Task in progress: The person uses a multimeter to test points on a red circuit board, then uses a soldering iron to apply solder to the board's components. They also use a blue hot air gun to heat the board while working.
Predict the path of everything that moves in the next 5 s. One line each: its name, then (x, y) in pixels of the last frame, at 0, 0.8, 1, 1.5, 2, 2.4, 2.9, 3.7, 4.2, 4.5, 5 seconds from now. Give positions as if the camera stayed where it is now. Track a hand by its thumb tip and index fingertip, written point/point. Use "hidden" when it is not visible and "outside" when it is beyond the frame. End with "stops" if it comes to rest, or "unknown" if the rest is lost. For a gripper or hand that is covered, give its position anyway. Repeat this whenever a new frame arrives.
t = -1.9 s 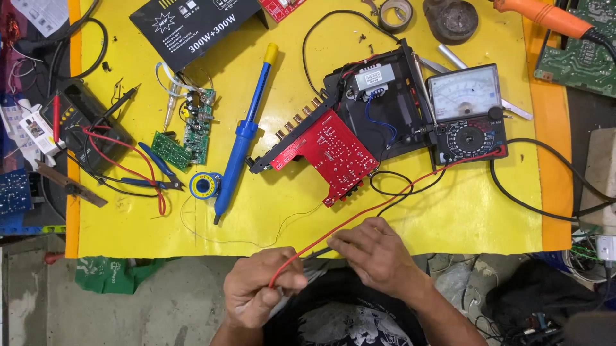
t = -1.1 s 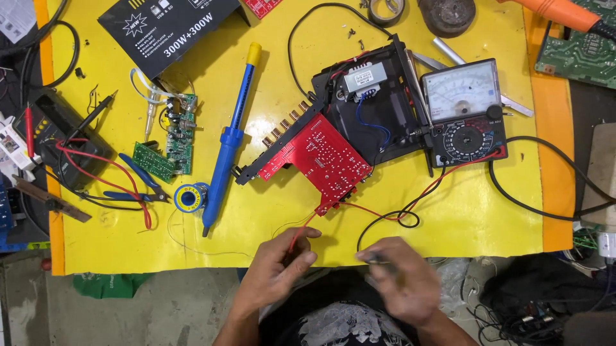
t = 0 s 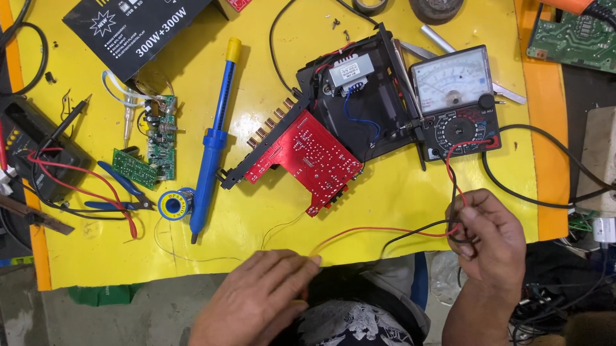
red multimeter probe with lead: (351, 231) (438, 206) (437, 201) (415, 205) (399, 224) (399, 226) (439, 212) (439, 212) (439, 212) (439, 212) (372, 250)
black multimeter probe with lead: (390, 243) (416, 205) (390, 218) (376, 212) (385, 209) (389, 212) (401, 220) (439, 250) (472, 276) (409, 297) (326, 260)
left hand: (310, 303)/(320, 260) (419, 217)/(410, 213) (401, 206)/(395, 206) (387, 204)/(384, 201) (389, 205)/(395, 195) (389, 205)/(396, 203) (414, 206)/(411, 204) (416, 207)/(407, 214) (427, 230)/(450, 185) (411, 260)/(440, 267) (346, 244)/(372, 225)
right hand: (465, 211)/(458, 207) (454, 182)/(447, 198) (494, 170)/(471, 186) (477, 182)/(460, 179) (434, 196)/(422, 193) (474, 181)/(442, 179) (415, 221)/(418, 218) (508, 281)/(525, 208) (445, 299)/(433, 294) (382, 317)/(377, 296) (384, 263)/(394, 275)

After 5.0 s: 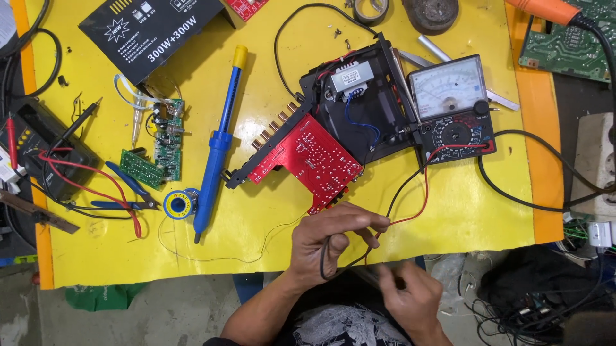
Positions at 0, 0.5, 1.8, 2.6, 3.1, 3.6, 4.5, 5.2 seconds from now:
red multimeter probe with lead: (371, 252) (357, 288) (365, 170) (343, 171) (348, 170) stops
black multimeter probe with lead: (325, 255) (276, 213) (270, 200) (278, 207) stops
left hand: (344, 239)/(369, 221) (297, 262)/(298, 245) (284, 193)/(280, 182) (297, 183)/(295, 176) stops
right hand: (383, 266)/(392, 277) (350, 315)/(359, 302) (345, 168)/(345, 151) (328, 167)/(325, 159) (323, 170)/(319, 162) stops

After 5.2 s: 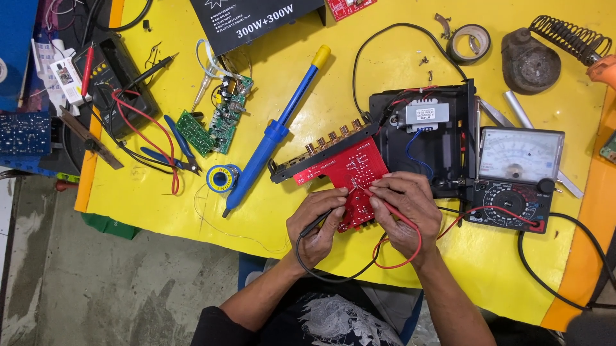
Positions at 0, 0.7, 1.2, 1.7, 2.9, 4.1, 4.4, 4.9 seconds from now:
red multimeter probe with lead: (393, 210) (396, 211) (396, 211) (403, 211) (416, 219) (393, 214) stops
black multimeter probe with lead: (315, 223) (317, 225) (318, 226) (316, 228) (331, 229) (324, 229) stops
left hand: (341, 207)/(344, 200) (345, 207)/(348, 201) (347, 209)/(350, 202) (344, 210)/(349, 203) (362, 215)/(366, 210) (355, 216)/(360, 210) stops
right hand: (370, 198)/(370, 191) (371, 198)/(373, 191) (371, 197)/(372, 191) (382, 196)/(381, 191) (391, 199)/(389, 202) (369, 200)/(369, 191) stops

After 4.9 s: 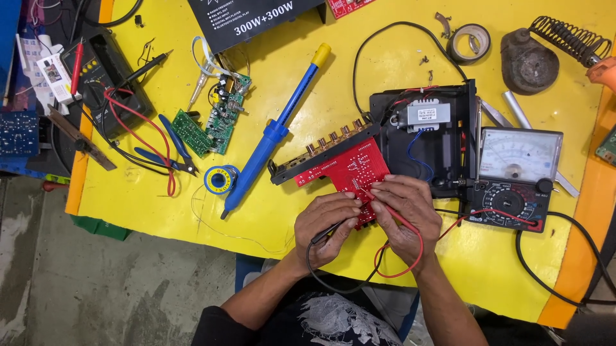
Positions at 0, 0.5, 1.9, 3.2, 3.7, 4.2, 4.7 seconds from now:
black multimeter probe with lead: (326, 231) (325, 232) (325, 232) (321, 221) stops
left hand: (358, 219)/(360, 212) (356, 219)/(359, 213) (356, 219)/(359, 213) (347, 203)/(350, 193) (349, 202)/(352, 192) (348, 202)/(351, 193) (342, 203)/(346, 194)

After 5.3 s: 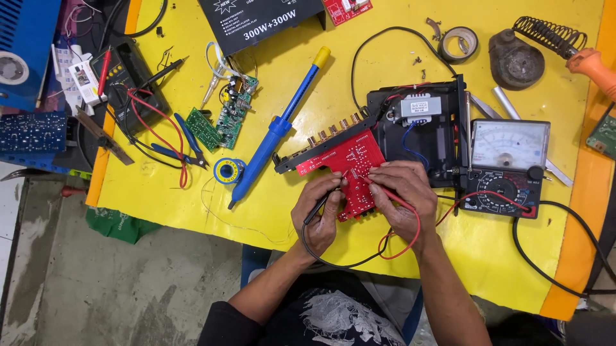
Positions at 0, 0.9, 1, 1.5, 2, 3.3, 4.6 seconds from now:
red multimeter probe with lead: (393, 197) (392, 197) (392, 198) (391, 197) (388, 199) (421, 223) (421, 223)
black multimeter probe with lead: (316, 209) (320, 212) (321, 213) (320, 211) (320, 213) (368, 235) (368, 235)
orange soldering iron: (593, 67) (593, 67) (593, 67) (593, 67) (593, 67) (593, 67) (456, 171)
thin solder wire strand: (239, 227) (239, 227) (239, 227) (239, 227) (239, 227) (239, 227) (255, 225)
left hand: (336, 193)/(338, 181) (340, 205)/(341, 193) (340, 205)/(341, 194) (342, 204)/(341, 194) (342, 203)/(342, 193) (327, 225)/(322, 220) (341, 182)/(336, 179)
right hand: (368, 187)/(368, 177) (370, 194)/(370, 185) (370, 194)/(371, 186) (370, 195)/(370, 185) (369, 195)/(370, 187) (517, 170)/(519, 146) (448, 157)/(445, 163)

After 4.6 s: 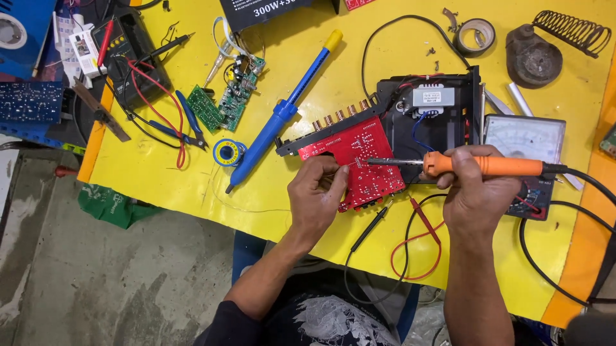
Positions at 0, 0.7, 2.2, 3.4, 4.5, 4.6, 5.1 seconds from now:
orange soldering iron: (467, 165) (458, 162) (456, 163) (473, 178) (448, 186) (418, 193) (473, 181)
blue desoldering pump with yellow cap: (283, 112) (283, 112) (283, 112) (271, 97) (348, 225) (356, 228) (293, 160)
thin solder wire strand: (252, 210) (255, 209) (255, 207) (244, 195) stops
left hand: (346, 170)/(341, 167) (348, 167)/(340, 169) (352, 164)/(342, 166) (270, 130)/(263, 130) (341, 214)/(343, 210) (349, 213)/(354, 204) (300, 212)/(307, 151)
right hand: (460, 150)/(457, 156) (446, 146)/(448, 152) (441, 148)/(445, 155) (471, 166)/(470, 164) (453, 220)/(451, 182) (414, 226)/(413, 184) (463, 173)/(462, 166)

